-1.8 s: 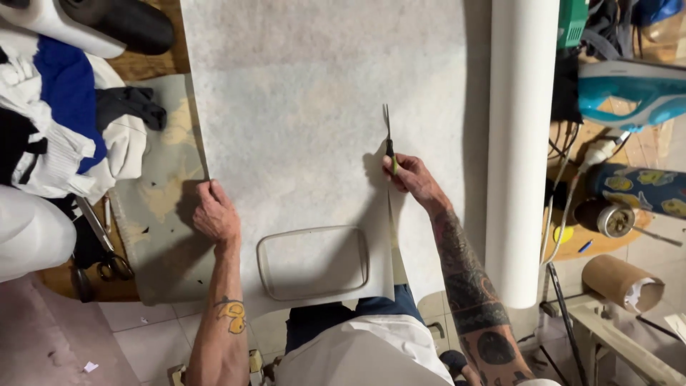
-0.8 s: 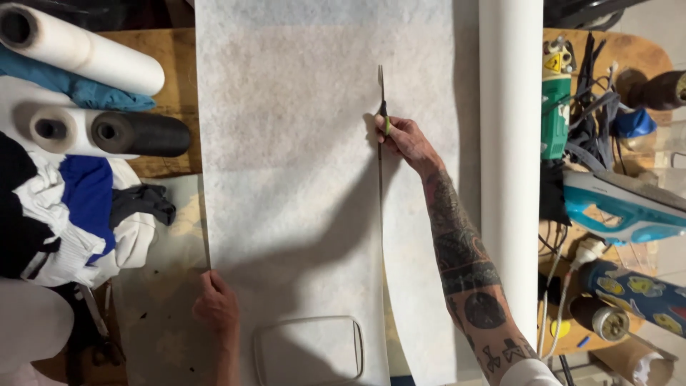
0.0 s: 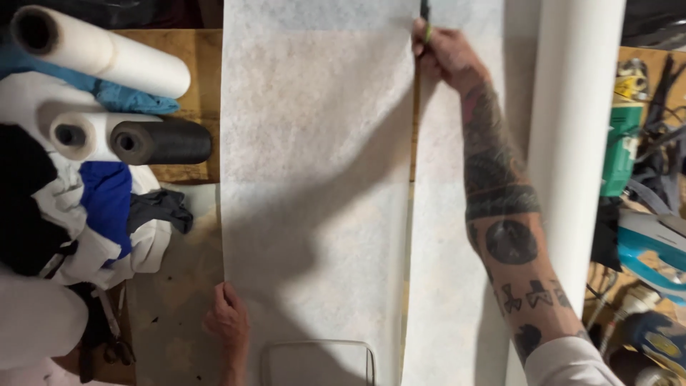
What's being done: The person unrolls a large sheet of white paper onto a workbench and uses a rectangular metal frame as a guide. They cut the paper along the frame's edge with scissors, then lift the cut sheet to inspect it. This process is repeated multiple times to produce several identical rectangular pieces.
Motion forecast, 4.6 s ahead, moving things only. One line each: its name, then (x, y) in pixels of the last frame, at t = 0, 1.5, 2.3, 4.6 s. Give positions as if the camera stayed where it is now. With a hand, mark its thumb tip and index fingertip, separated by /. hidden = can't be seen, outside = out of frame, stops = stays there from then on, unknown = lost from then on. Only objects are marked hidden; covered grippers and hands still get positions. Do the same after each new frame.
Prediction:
green-handled scissors: (424, 13) (443, 356) (443, 364) (443, 364)
rectangular metal frame: (317, 367) (317, 367) (346, 349) (341, 349)
cut white paper sheet: (316, 188) (320, 231) outside outside
left hand: (224, 284)/(228, 288) (263, 376)/(256, 368) outside outside
right hand: (419, 21)/(418, 49) (433, 371)/(447, 362) (379, 334)/(378, 324) outside

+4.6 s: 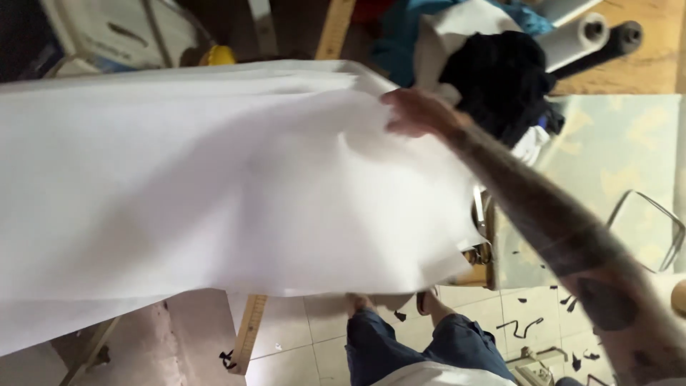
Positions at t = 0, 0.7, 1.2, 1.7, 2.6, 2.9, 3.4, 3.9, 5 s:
rectangular metal frame: (646, 232) (646, 232) (646, 232) (654, 236) (526, 230) stops
cut white paper sheet: (236, 193) (492, 220) stops
left hand: (99, 204)/(73, 180) (391, 260)/(382, 233) (622, 299)/(608, 292) (639, 275)/(651, 262) (540, 260)/(539, 258) (669, 233)/(638, 225) (679, 222)/(656, 225) (595, 232)/(568, 233) (553, 238)/(546, 247)
right hand: (385, 138)/(382, 115) (487, 274)/(480, 257) outside/(679, 298) (685, 227)/outside outside outside outside outside outside

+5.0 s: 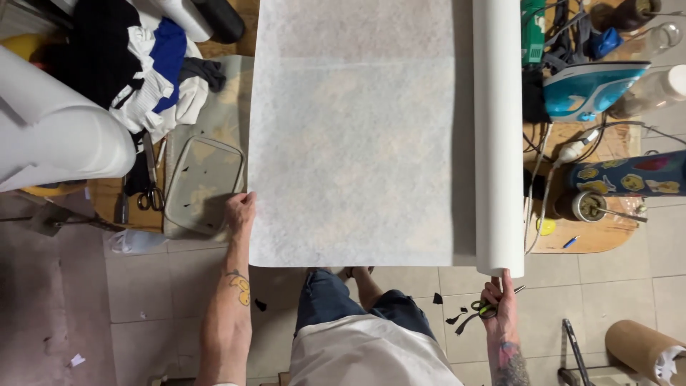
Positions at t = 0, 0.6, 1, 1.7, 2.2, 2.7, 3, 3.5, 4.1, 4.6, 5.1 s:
green-handled scissors: (493, 305) (486, 304) (426, 320) (380, 236) (359, 233) (358, 234) (360, 233) (384, 282) (381, 287) (378, 326) (394, 316)
rectangular metal frame: (205, 186) (211, 185) (200, 185) (327, 219) (314, 222) stops
large white paper roll: (498, 134) (500, 131) (483, 199) stops
cut white paper sheet: (332, 134) (314, 156) (314, 156) (314, 156) (314, 156) (314, 156) (314, 156) (314, 156) (314, 156) (314, 156) (316, 188)
left hand: (252, 194)/(251, 205) (239, 209)/(230, 201) (201, 207)/(202, 203) (270, 238)/(268, 215) (270, 249)/(266, 216) (269, 249)/(266, 219) (272, 246)/(269, 216) (297, 250)/(290, 225) (379, 265)/(379, 260) (385, 296)/(390, 292) (388, 273)/(380, 265)
right hand: (505, 271)/(503, 267) (510, 272)/(502, 280) (430, 276)/(428, 278) (370, 238)/(379, 228) (354, 239)/(363, 225) (353, 239)/(362, 225) (355, 238)/(364, 224) (371, 282)/(381, 267) (411, 301)/(394, 300) (388, 339)/(380, 340) (388, 322)/(390, 333)

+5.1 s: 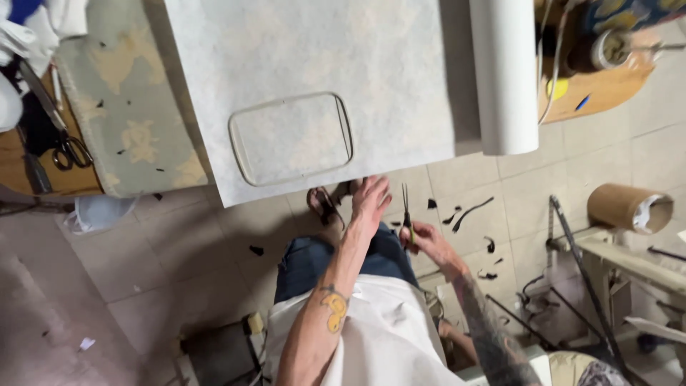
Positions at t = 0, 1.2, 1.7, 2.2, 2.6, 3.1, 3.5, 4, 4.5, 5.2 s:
green-handled scissors: (407, 220) (396, 187) (397, 186) (397, 189) (397, 187) (395, 171) (394, 164) (390, 122) (384, 98) (382, 71)
cut white paper sheet: (284, 96) (286, 109) (286, 106) (286, 105) (287, 105) (287, 98) (287, 96) (288, 86) (275, 46) (273, 43)
left hand: (389, 179)/(377, 173) (391, 166)/(382, 169) (393, 167)/(383, 169) (392, 167)/(382, 170) (392, 167)/(382, 170) (390, 166)/(383, 169) (389, 170)/(383, 170) (390, 170)/(383, 169) (235, 72)/(220, 66) (192, 55)/(184, 39)
right hand: (400, 228)/(403, 239) (391, 200)/(397, 210) (393, 202)/(399, 214) (393, 202)/(398, 215) (393, 201)/(398, 213) (390, 184)/(397, 198) (388, 176)/(395, 190) (384, 134)/(390, 150) (375, 114)/(384, 129) (376, 84)/(383, 100)

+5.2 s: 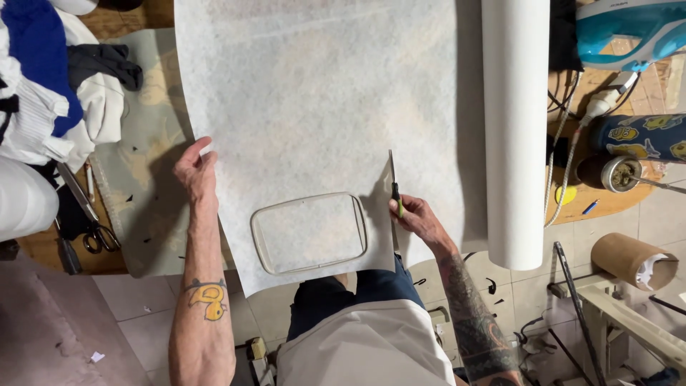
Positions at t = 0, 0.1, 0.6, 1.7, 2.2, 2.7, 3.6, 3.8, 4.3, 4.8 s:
green-handled scissors: (394, 190) (394, 178) (395, 130) outside outside outside (445, 194) (447, 188) (442, 181) (441, 193)
cut white paper sheet: (292, 139) (291, 134) (281, 116) (281, 77) (279, 61) (278, 39) (293, 97) (299, 125) (298, 124) (292, 110)
left hand: (214, 153)/(207, 139) (210, 144)/(205, 131) (178, 18)/outside (179, 35)/(170, 19) (182, 40)/(172, 24) (178, 25)/(168, 10) (272, 257)/(263, 246) (268, 262)/(259, 255) (265, 247)/(260, 244) (232, 261)/(228, 255)
right hand: (388, 202)/(394, 217) (387, 193)/(393, 207) (388, 152)/(396, 168) outside/(377, 13) outside outside (442, 206)/(449, 205) (445, 201)/(452, 195) (442, 197)/(443, 196) (342, 199)/(345, 190)

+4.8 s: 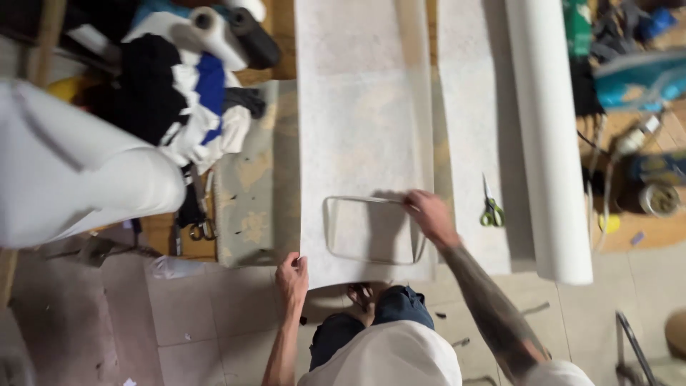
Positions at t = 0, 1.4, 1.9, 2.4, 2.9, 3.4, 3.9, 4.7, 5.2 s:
rectangular metal frame: (373, 229) hidden hidden hidden hidden (190, 196) stops
cut white paper sheet: (364, 139) outside outside outside outside outside outside outside outside
left hand: (302, 260)/(297, 256) outside outside outside outside outside outside outside outside

